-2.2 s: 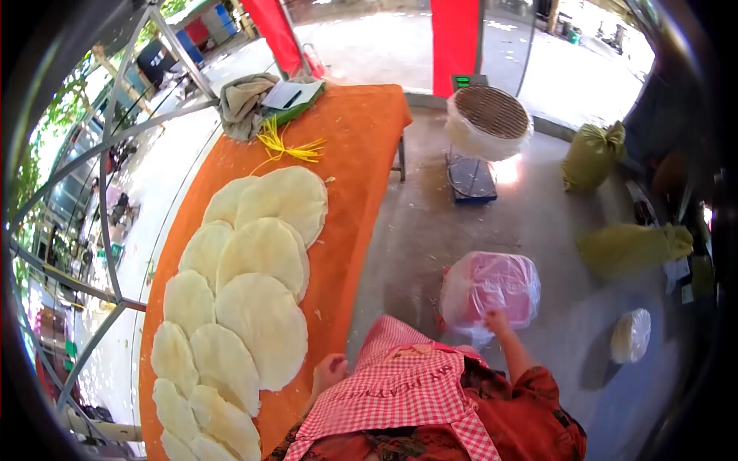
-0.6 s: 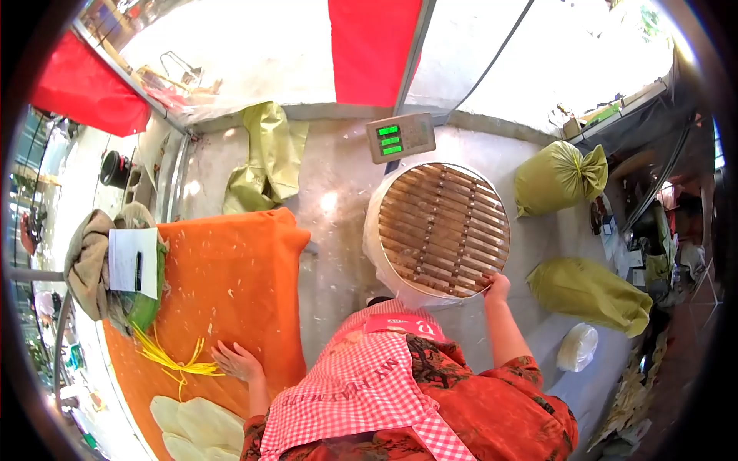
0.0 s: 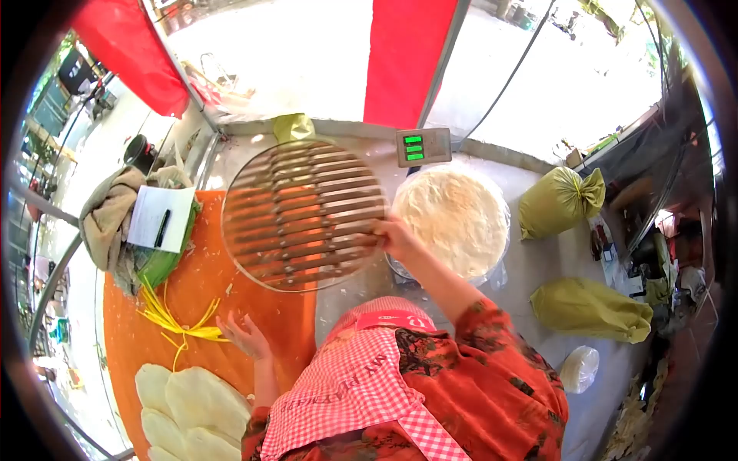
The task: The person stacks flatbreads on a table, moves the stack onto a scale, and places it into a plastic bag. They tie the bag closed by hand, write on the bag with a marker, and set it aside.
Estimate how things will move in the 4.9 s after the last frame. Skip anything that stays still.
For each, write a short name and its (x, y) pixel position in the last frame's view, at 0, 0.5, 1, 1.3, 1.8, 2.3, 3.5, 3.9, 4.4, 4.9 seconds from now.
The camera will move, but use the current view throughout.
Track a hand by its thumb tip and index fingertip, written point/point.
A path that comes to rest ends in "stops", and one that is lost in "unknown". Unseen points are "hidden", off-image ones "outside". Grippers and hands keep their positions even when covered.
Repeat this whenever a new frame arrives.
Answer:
round bamboo rack: (304, 216) (244, 254) (239, 260) stops
round flatbread: outside outside outside outside outside outside (226, 452) (231, 459) (231, 458) (211, 423)
left hand: (244, 318)/(231, 312) (283, 437)/(277, 435) outside outside outside outside outside outside outside outside
right hand: (377, 230)/(366, 213) (303, 258)/(309, 257) (263, 380)/(264, 379) (260, 432)/(257, 428) outside outside (208, 446)/(203, 436) (216, 444)/(209, 431) (222, 454)/(223, 446) (205, 413)/(201, 405)

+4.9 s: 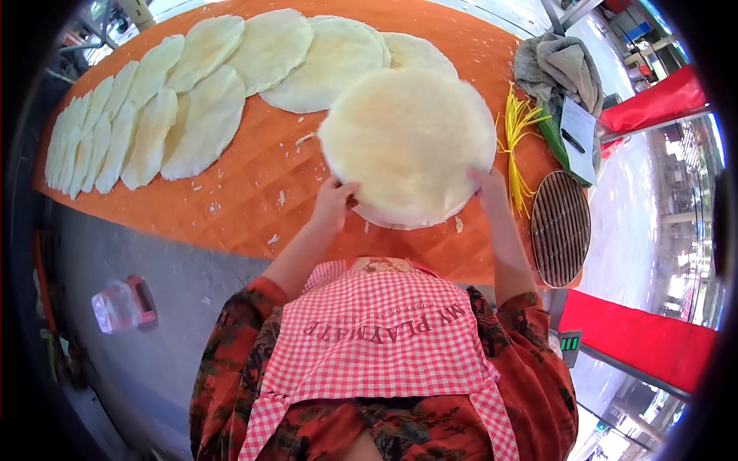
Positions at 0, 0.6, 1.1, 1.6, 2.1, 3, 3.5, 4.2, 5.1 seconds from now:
round flatbread: (407, 144) (411, 149) (407, 153) (404, 151) (405, 151) (402, 164) (394, 171) (462, 212) (530, 381)
left hand: (354, 184)/(353, 178) (355, 196)/(340, 185) (353, 192)/(347, 186) (349, 181)/(351, 182) (357, 182)/(355, 180) (346, 193)/(343, 189) (331, 202)/(328, 199) (401, 179)/(407, 163) (540, 360)/(541, 356)
right hand: (469, 169)/(467, 160) (468, 186)/(468, 183) (460, 201)/(464, 199) (383, 225)/(388, 190) (398, 217)/(407, 188) (468, 179)/(463, 174) (466, 158)/(455, 155) (508, 255)/(513, 236) (511, 413)/(513, 411)

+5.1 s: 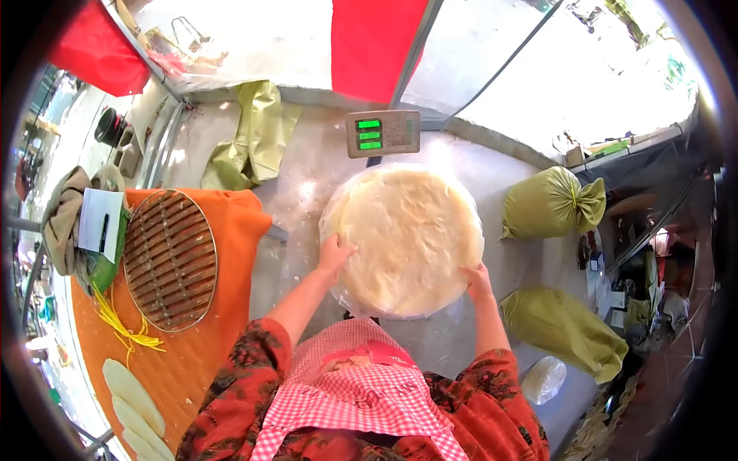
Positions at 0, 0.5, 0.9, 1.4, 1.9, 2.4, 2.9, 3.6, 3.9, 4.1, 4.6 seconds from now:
round flatbread: (406, 241) (403, 235) (378, 237) (378, 237) hidden hidden hidden hidden hidden hidden hidden
round flatbread: (143, 428) (143, 428) (143, 428) (143, 428) (143, 428) (143, 429) (138, 430) (140, 400) (137, 411) (153, 410) (165, 413)
left hand: (355, 247)/(354, 238) (346, 244)/(336, 230) (293, 319)/(284, 300) outside outside outside outside outside outside outside outside
right hand: (461, 267)/(463, 254) (457, 266)/(461, 254) (422, 272)/(443, 254) (195, 422)/(190, 417) (122, 410)/(119, 403) (121, 413)/(120, 409) (115, 415)/(116, 411) (117, 379)/(120, 371) (116, 399)/(114, 391) (148, 412)/(144, 397) (150, 448)/(149, 443)

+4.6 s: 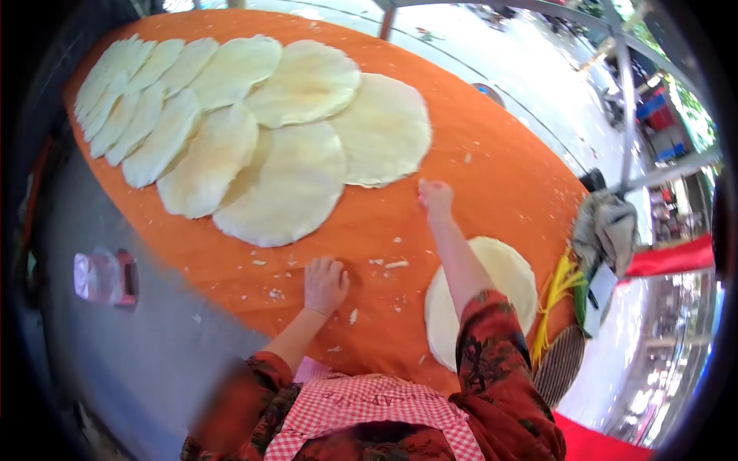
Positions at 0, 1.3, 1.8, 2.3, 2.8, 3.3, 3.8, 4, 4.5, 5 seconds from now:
round flatbread: (383, 129) (441, 238) (477, 231) (449, 305) hidden hidden hidden hidden hidden hidden
round flatbread: (284, 184) (346, 189) (387, 228) (414, 212) (411, 228) (395, 250) (391, 251) (391, 251) (382, 247) (381, 248)
left hand: (343, 273)/(339, 269) (385, 233)/(389, 227) (434, 269)/(437, 265) (389, 291)/(375, 266) (350, 261)/(334, 253) (351, 290)/(353, 279) (328, 280)/(340, 271) (329, 279)/(336, 273) (316, 279)/(326, 275) (308, 280)/(325, 274)
right hand: (422, 179)/(425, 183) (440, 279)/(440, 258) (449, 282)/(446, 285) (474, 220)/(471, 205) (466, 269)/(468, 269) (458, 266)/(476, 250) (337, 305)/(359, 272) (342, 301)/(355, 270) (328, 294)/(333, 279) (324, 293)/(334, 278)

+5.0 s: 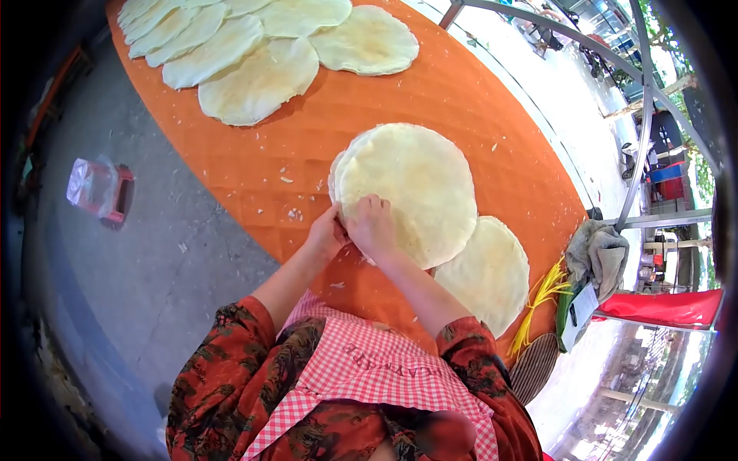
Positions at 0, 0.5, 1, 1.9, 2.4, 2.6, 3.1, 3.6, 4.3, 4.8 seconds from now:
round flatbread: (407, 196) (406, 196) (404, 195) (405, 195) (414, 199) (400, 205) (476, 236) (487, 296) stops
left hand: (337, 203)/(353, 203) (335, 203)/(354, 204) (335, 206)/(352, 204) (341, 201)/(350, 194) (367, 195)/(364, 191) (340, 205)/(341, 199) (394, 222)/(401, 210) (447, 291)/(445, 283) (447, 291)/(441, 291) (446, 298)/(441, 293)
right hand: (349, 219)/(363, 207) (355, 208)/(363, 203) (352, 198)/(354, 198) (345, 208)/(354, 202) (440, 263)/(428, 258) (441, 256)/(428, 247) (521, 271)/(528, 252) (500, 331)/(502, 325) (511, 327)/(505, 327) (505, 330)/(509, 326)

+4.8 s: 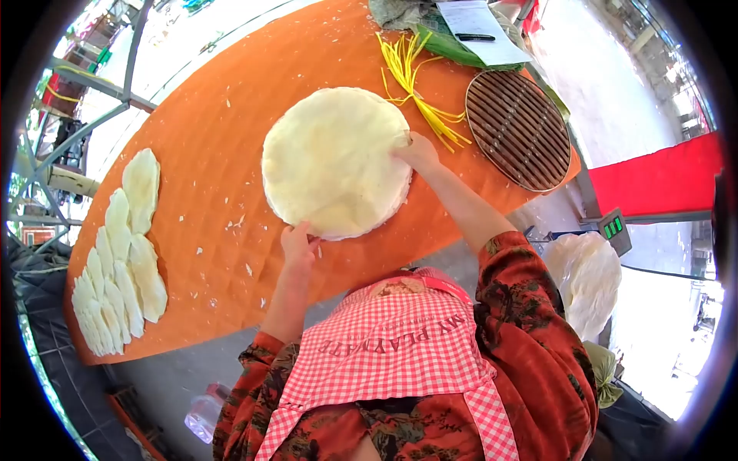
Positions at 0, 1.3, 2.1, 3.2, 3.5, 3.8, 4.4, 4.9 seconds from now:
round flatbread: (337, 163) (348, 177) (560, 209) (604, 287) (601, 284) (621, 275) (621, 282) hidden
left hand: (305, 219)/(306, 218) (310, 224)/(304, 214) (400, 188)/(398, 168) (595, 256)/(591, 243) (591, 261)/(585, 243) (593, 258)/(592, 237) (461, 270)/(458, 258) (369, 361)/(365, 357)
right hand: (394, 153)/(402, 141) (429, 166)/(418, 168) (539, 218)/(541, 195) (594, 337)/(593, 341) (603, 327)/(595, 325) (605, 328)/(606, 337) (579, 251)/(589, 235) (422, 282)/(417, 263)

